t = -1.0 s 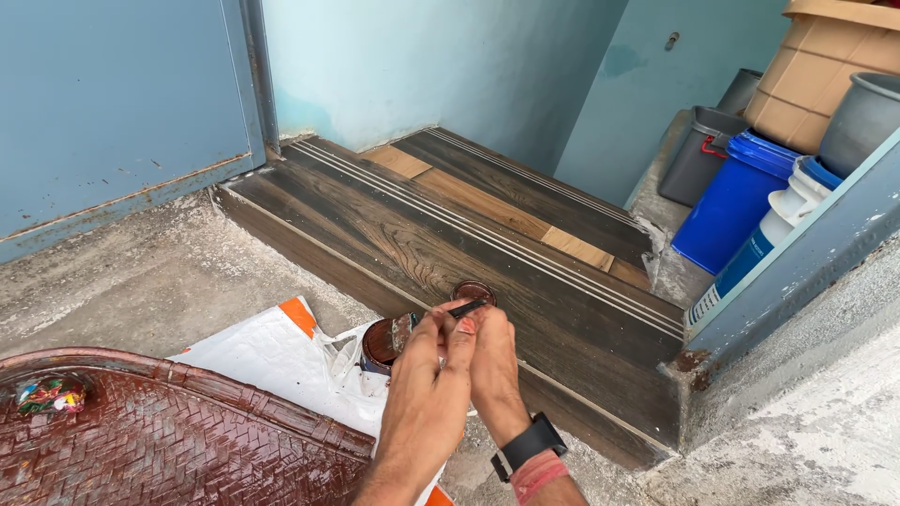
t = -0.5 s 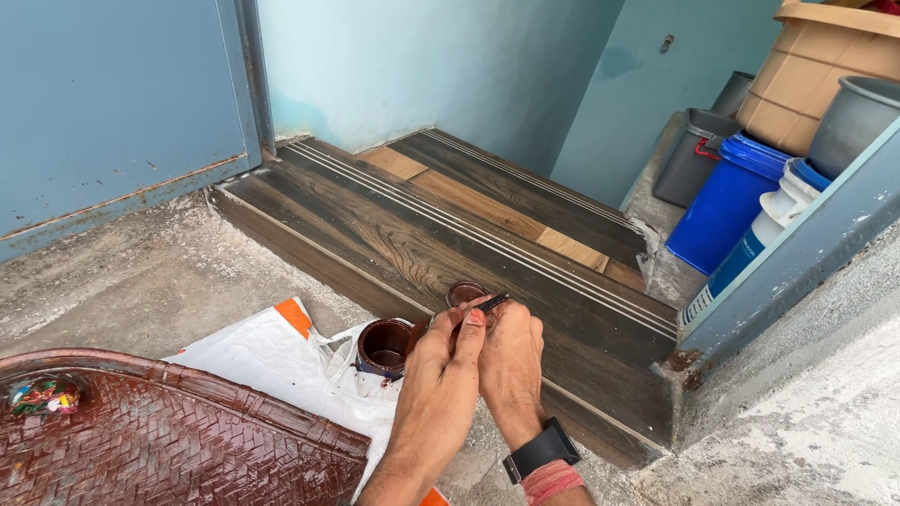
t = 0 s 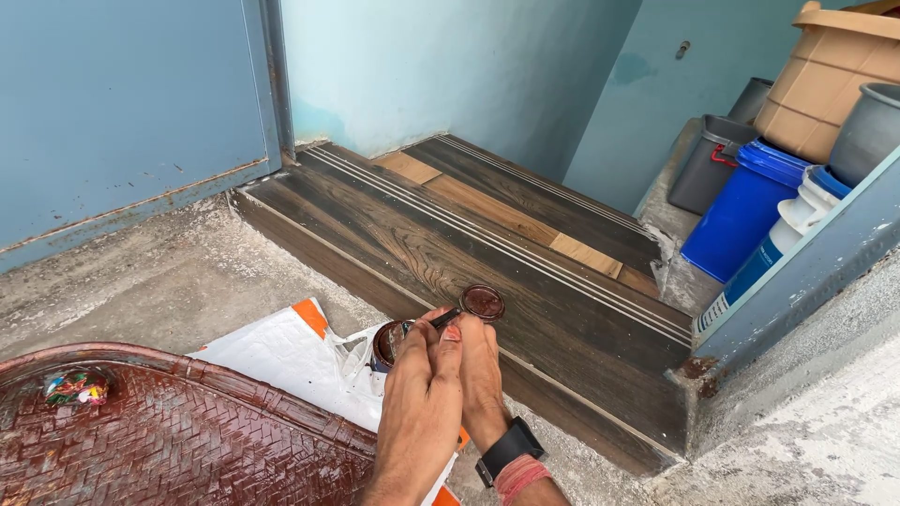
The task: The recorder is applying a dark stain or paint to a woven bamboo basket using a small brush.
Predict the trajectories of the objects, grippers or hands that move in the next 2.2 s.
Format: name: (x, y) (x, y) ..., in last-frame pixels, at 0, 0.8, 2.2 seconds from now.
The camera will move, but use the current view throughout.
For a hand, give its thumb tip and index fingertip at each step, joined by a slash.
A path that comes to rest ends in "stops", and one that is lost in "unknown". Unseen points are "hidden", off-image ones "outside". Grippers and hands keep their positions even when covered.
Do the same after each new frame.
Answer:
small paintbrush with black handle: (419, 330) (462, 328) outside
left hand: (449, 332)/(431, 331) (495, 334)/(470, 321) (47, 462)/(4, 443)
right hand: (437, 340)/(446, 327) (482, 320)/(482, 329) (44, 493)/(63, 429)

